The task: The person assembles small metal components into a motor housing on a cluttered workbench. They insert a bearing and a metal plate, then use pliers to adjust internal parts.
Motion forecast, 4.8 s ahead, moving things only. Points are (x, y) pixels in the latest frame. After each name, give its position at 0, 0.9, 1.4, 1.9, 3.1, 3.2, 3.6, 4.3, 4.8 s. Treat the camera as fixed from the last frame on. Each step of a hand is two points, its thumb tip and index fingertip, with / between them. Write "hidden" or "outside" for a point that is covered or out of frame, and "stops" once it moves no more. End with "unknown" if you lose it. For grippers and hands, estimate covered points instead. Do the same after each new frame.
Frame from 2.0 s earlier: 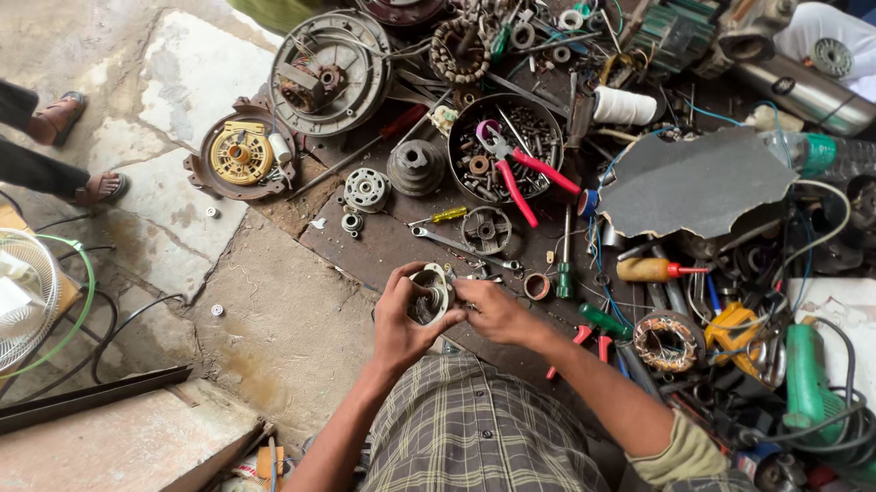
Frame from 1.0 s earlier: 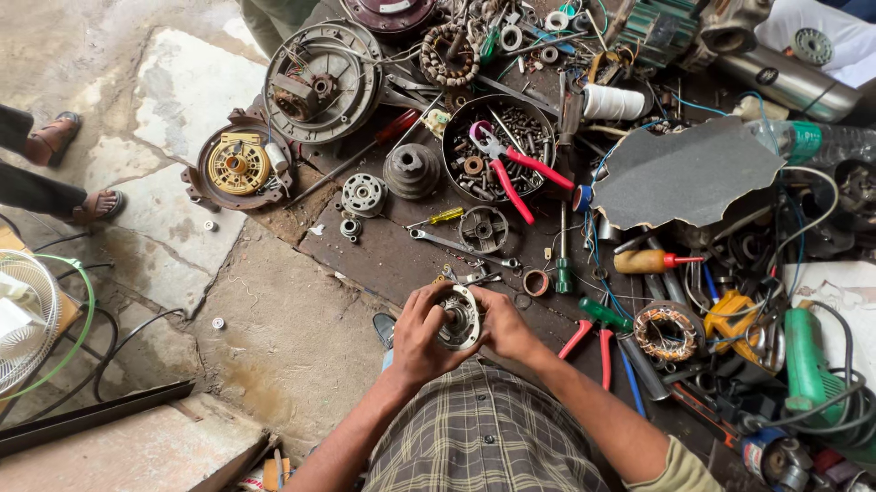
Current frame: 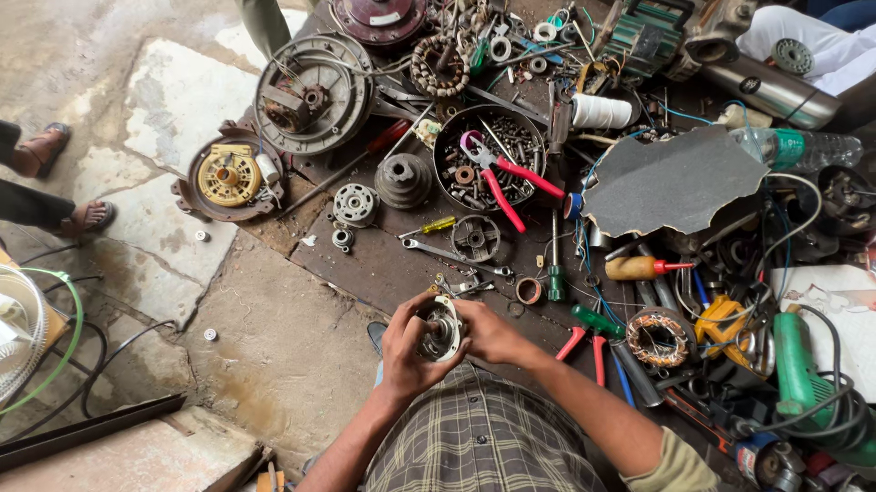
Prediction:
silver motor housing with side shaft: (439, 329) (439, 325) (443, 315) (424, 315) (319, 229) (312, 222) (317, 205) (336, 198) (324, 189)
left hand: (470, 340)/(436, 323) (464, 339)/(432, 323) (468, 332)/(436, 315) (451, 329)/(422, 316) (354, 269)/(337, 250) (350, 267)/(334, 245) (356, 248)/(337, 229) (381, 235)/(362, 228) (375, 229)/(359, 229)
right hand: (447, 342)/(437, 317) (457, 353)/(449, 343) (456, 347)/(447, 338) (442, 342)/(442, 329) (353, 286)/(359, 272) (364, 276)/(356, 280) (369, 263)/(371, 258) (400, 248)/(398, 246) (396, 259)/(404, 251)

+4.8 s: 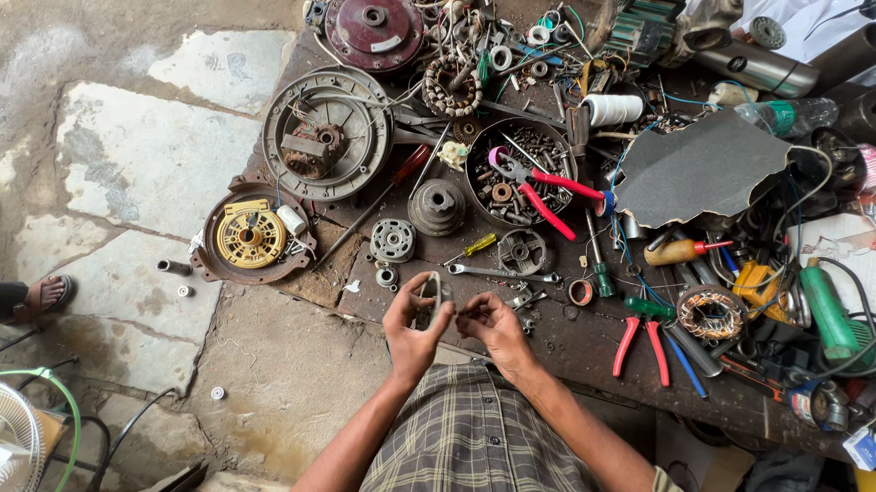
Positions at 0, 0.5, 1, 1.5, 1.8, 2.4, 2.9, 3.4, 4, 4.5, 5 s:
silver motor housing with side shaft: (428, 301) (452, 292) stops
small dark metal pin: (464, 323) hidden hidden hidden hidden (484, 318) (492, 361) (494, 358) (492, 356) (527, 355) (591, 358)
left hand: (451, 305)/(430, 306) (471, 311)/(446, 278) (455, 312)/(452, 285) (441, 287)/(432, 277) (430, 296)/(427, 288) (476, 332)/(480, 318) (477, 370)/(484, 357) (480, 367)/(487, 354) (476, 364)/(484, 349) (484, 351)/(494, 327) (398, 272)/(390, 226)
right hand: (463, 321)/(466, 309) (469, 292)/(459, 296) (466, 298)/(460, 303) (470, 298)/(464, 305) (492, 294)/(484, 283) (492, 316)/(487, 310) (490, 351)/(488, 355) (499, 363)/(491, 347) (503, 343)/(495, 366) (536, 344)/(527, 342) (577, 357)/(590, 350)

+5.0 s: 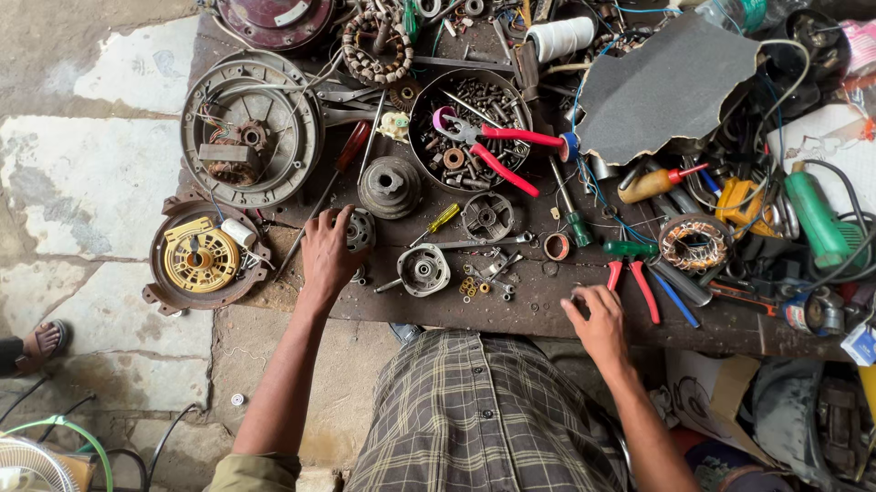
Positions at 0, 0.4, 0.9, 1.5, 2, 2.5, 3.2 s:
silver motor housing with side shaft: (423, 269) (425, 268) (477, 151) stops
perforated silver motor end cover: (357, 230) (335, 229) (341, 286) (415, 301) (421, 292) stops
small dark metal pin: (578, 301) (576, 288) (576, 288) (576, 288) (569, 297) (478, 315) (515, 308)
left hand: (367, 252)/(347, 207) (340, 248)/(321, 239) (302, 284)/(333, 269) (411, 292)/(399, 295) (424, 281)/(418, 270) (467, 328)/(467, 317) (508, 319)/(509, 308)
right hand: (564, 302)/(576, 292) (439, 305)/(418, 257) (462, 177)/(475, 125) (576, 233)/(582, 219) (564, 283)/(572, 279) (494, 300)/(483, 307) (529, 315)/(523, 310)

